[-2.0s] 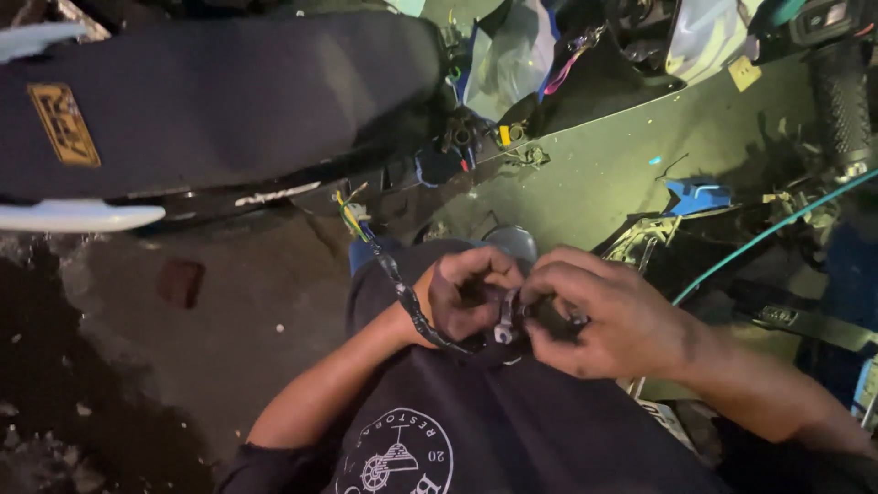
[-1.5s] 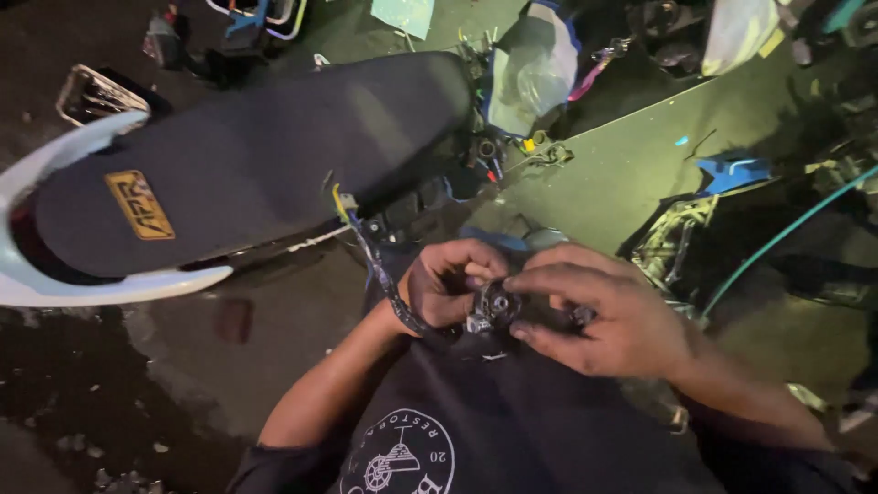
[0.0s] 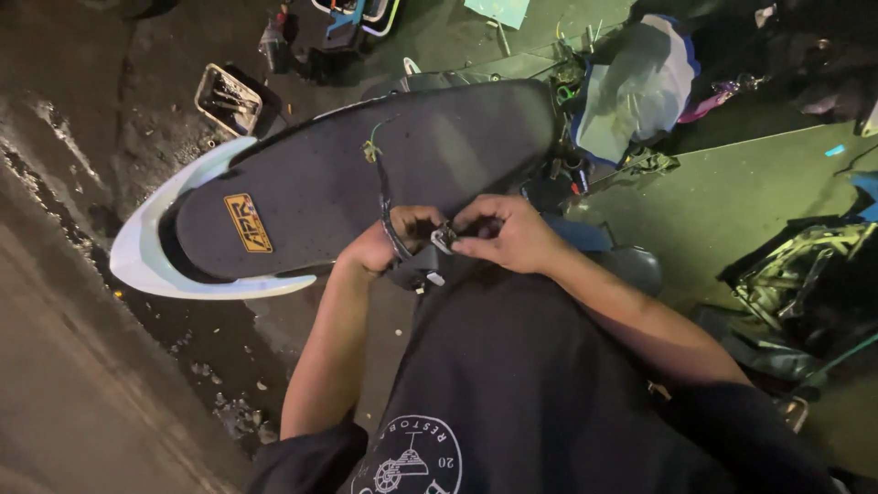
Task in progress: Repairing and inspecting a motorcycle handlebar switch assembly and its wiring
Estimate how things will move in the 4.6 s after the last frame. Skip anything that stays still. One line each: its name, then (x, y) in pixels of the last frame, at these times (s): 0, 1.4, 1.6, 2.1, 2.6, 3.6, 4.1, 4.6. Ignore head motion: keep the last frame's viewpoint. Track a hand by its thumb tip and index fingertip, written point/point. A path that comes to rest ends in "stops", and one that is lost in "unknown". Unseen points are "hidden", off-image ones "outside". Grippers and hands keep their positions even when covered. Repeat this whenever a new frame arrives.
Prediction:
black handlebar switch assembly with wiring: (429, 261) (482, 282) (507, 296) (514, 299) (507, 316) (513, 342) (519, 313) (513, 334)
round black switch cap: hidden (544, 233) (557, 252) (543, 266) (531, 288) (558, 292) (566, 273) (564, 290)
left hand: (426, 247)/(445, 236) (469, 270)/(490, 233) (503, 274)/(516, 241) (512, 277)/(524, 248) (505, 293)/(522, 256) (524, 301)/(542, 291) (526, 277)/(535, 265) (539, 306)/(544, 289)
right hand: (460, 250)/(460, 225) (542, 243)/(558, 206) (553, 263)/(585, 241) (565, 279)/(570, 264) (547, 313)/(546, 297) (583, 318)/(568, 290) (574, 275)/(566, 262) (583, 308)/(569, 286)

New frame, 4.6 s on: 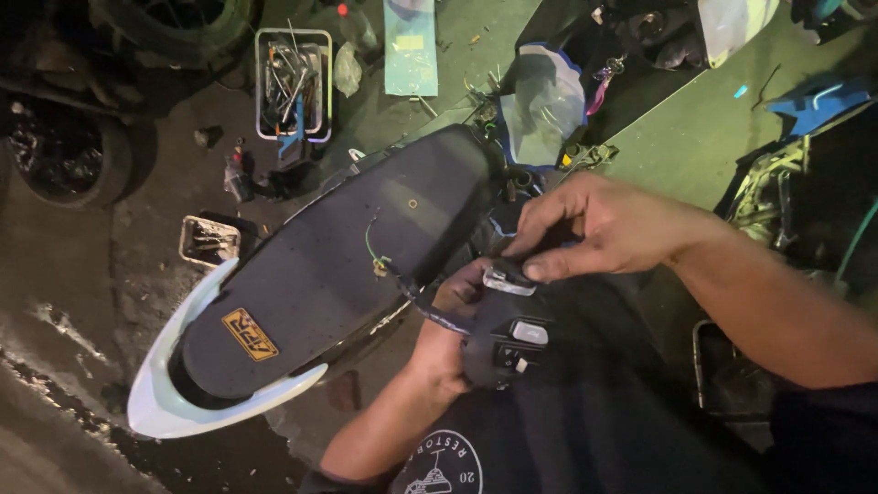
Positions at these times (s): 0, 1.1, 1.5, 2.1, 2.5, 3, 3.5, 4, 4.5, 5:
black handlebar switch assembly with wiring: (505, 335) (512, 350) (520, 356) (523, 315) (502, 345) (491, 357) (516, 330) (500, 316) (482, 311) (406, 295)
round black switch cap: (513, 270) (508, 287) (517, 290) (516, 271) (498, 272) (497, 287) (509, 282) (511, 286) (518, 257) (443, 252)
left hand: (517, 299)/(516, 283) (520, 321)/(504, 274) (528, 343)/(509, 277) (500, 302)/(495, 255) (519, 322)/(500, 261) (514, 323)/(500, 273) (512, 298)/(490, 256) (486, 300)/(477, 262) (459, 295)/(467, 272) (390, 295)/(393, 290)
right hand: (534, 279)/(517, 266) (532, 285)/(528, 269) (566, 312)/(536, 292) (558, 341)/(523, 260) (521, 431)/(511, 262) (517, 434)/(510, 278) (542, 364)/(523, 286) (548, 316)/(553, 294) (541, 262)/(500, 236) (434, 259)/(435, 249)

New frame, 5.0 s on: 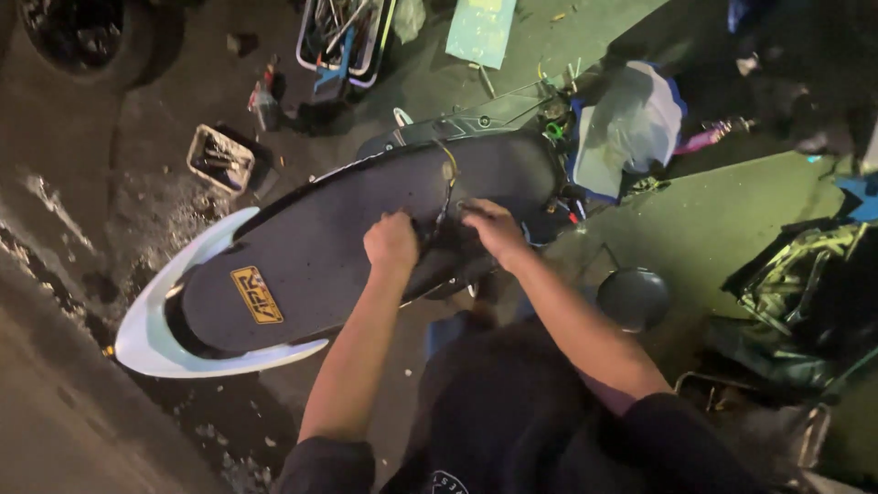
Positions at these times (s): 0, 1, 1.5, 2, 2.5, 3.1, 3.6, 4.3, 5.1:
black handlebar switch assembly with wiring: (417, 240) (393, 318) (367, 319) (377, 311) (360, 335) (347, 341) (373, 344) (365, 334) (361, 353)
round black switch cap: (471, 211) (445, 220) (433, 224) (413, 224) hidden hidden hidden hidden (380, 338)
small silver washer: hidden (415, 241) (405, 235) (391, 226) (337, 319) (336, 329) hidden hidden hidden
small copper contact ring: hidden hidden (292, 250) (292, 250) (292, 250) (292, 250) (292, 250) (440, 207) (300, 358)
left hand: (402, 234)/(405, 229) (385, 306)/(379, 290) (348, 323)/(359, 288) (363, 310)/(370, 281) (347, 330)/(358, 293) (340, 328)/(351, 300) (359, 338)/(375, 310) (351, 333)/(361, 307) (355, 340)/(356, 316)
right hand: (460, 216)/(463, 204) (420, 246)/(416, 235) (423, 230)/(425, 224) (393, 234)/(395, 221) (355, 334)/(338, 330) (351, 337)/(332, 319) (420, 275)/(415, 259) (453, 207)/(454, 198) (366, 352)/(341, 331)

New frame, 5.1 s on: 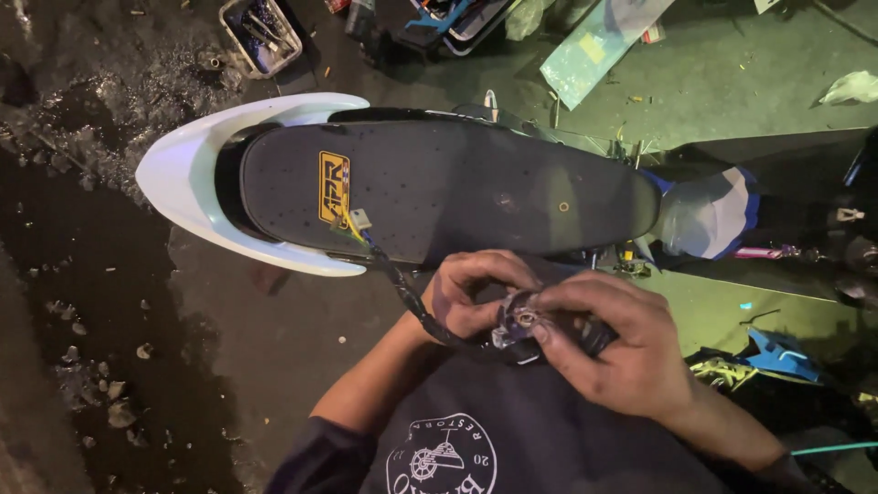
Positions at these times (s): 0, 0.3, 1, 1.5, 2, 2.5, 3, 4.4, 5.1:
black handlebar switch assembly with wiring: (517, 332) (515, 334) (522, 333) (526, 339) (525, 319) (537, 317) (543, 317) (554, 329) (559, 341)
round black switch cap: (593, 333) (593, 334) (595, 334) (593, 309) (605, 295) (580, 241) (580, 260) (567, 260) (555, 272)
left hand: (518, 316)/(526, 291) (509, 318)/(525, 292) (520, 314)/(530, 292) (517, 312)/(535, 293) (523, 305)/(536, 282) (539, 288)/(542, 270) (546, 285)/(547, 269) (549, 293)/(544, 277) (558, 308)/(559, 288)
right hand: (544, 336)/(538, 303) (547, 339)/(543, 307) (551, 339)/(544, 301) (558, 343)/(546, 304) (577, 340)/(563, 270) (593, 282)/(598, 225) (592, 290)/(591, 251) (579, 390)/(567, 262) (528, 411)/(567, 268)

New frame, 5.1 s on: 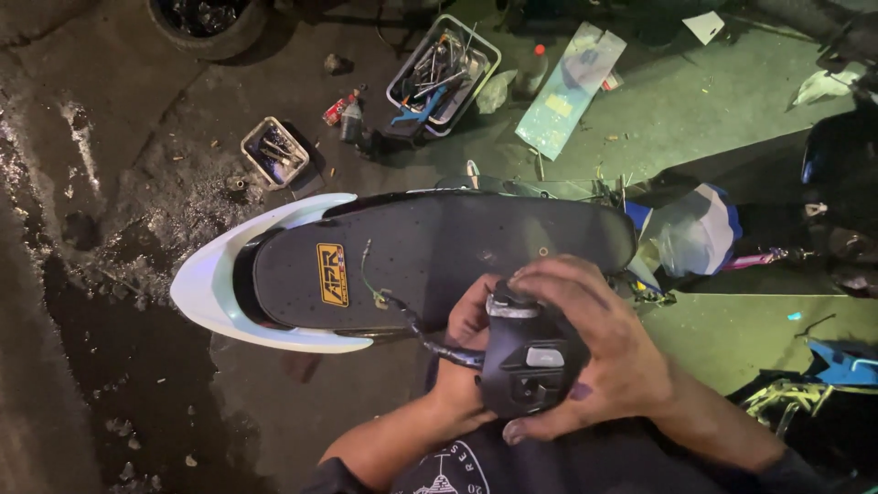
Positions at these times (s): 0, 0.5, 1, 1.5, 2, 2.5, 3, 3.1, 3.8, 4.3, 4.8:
black handlebar switch assembly with wiring: (528, 354) (526, 355) (520, 374) (516, 370) (515, 363) (488, 368) (475, 372) (486, 375) (482, 358) (489, 350) (492, 302)
round black switch cap: (513, 292) (512, 293) (518, 331) (510, 330) (514, 330) (492, 333) (487, 338) (493, 340) (522, 273) (547, 310) hidden
left hand: (521, 323)/(519, 306) (517, 324)/(517, 307) (514, 351)/(517, 324) (497, 345)/(503, 310) (504, 337)/(503, 303) (478, 349)/(478, 310) (468, 357)/(471, 317) (475, 356)/(482, 314) (453, 358)/(481, 320) (462, 348)/(488, 313) (469, 302)/(488, 275)
right hand: (516, 429)/(518, 286) (512, 422)/(515, 284) (546, 365)/(530, 338) (557, 371)/(528, 338) (541, 359)/(529, 335) (525, 382)/(515, 361) (513, 392)/(514, 368) (519, 409)/(523, 384) (556, 279)/(540, 246) (565, 307)/(534, 283) (519, 315)/(508, 294)

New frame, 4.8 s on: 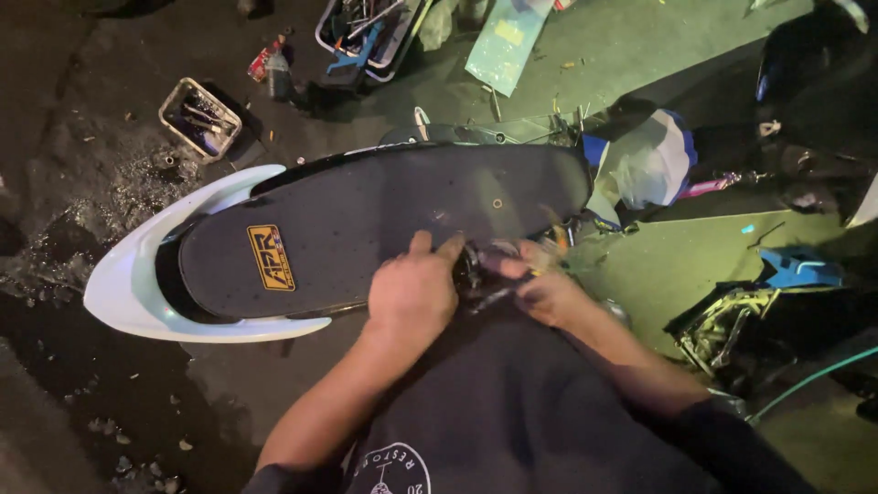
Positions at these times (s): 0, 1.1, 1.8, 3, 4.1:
black handlebar switch assembly with wiring: (469, 274) (461, 314) (462, 314) (458, 321) (433, 307)
round black switch cap: hidden (495, 307) (493, 307) (509, 308) (477, 283)
left hand: (444, 279)/(462, 246) (454, 296)/(469, 271) (438, 291)/(473, 268) (443, 323)/(458, 281) (423, 298)/(442, 274)
right hand: (502, 280)/(488, 260) (476, 319)/(482, 289) (484, 321)/(484, 287) (477, 313)/(485, 296) (456, 298)/(452, 269)

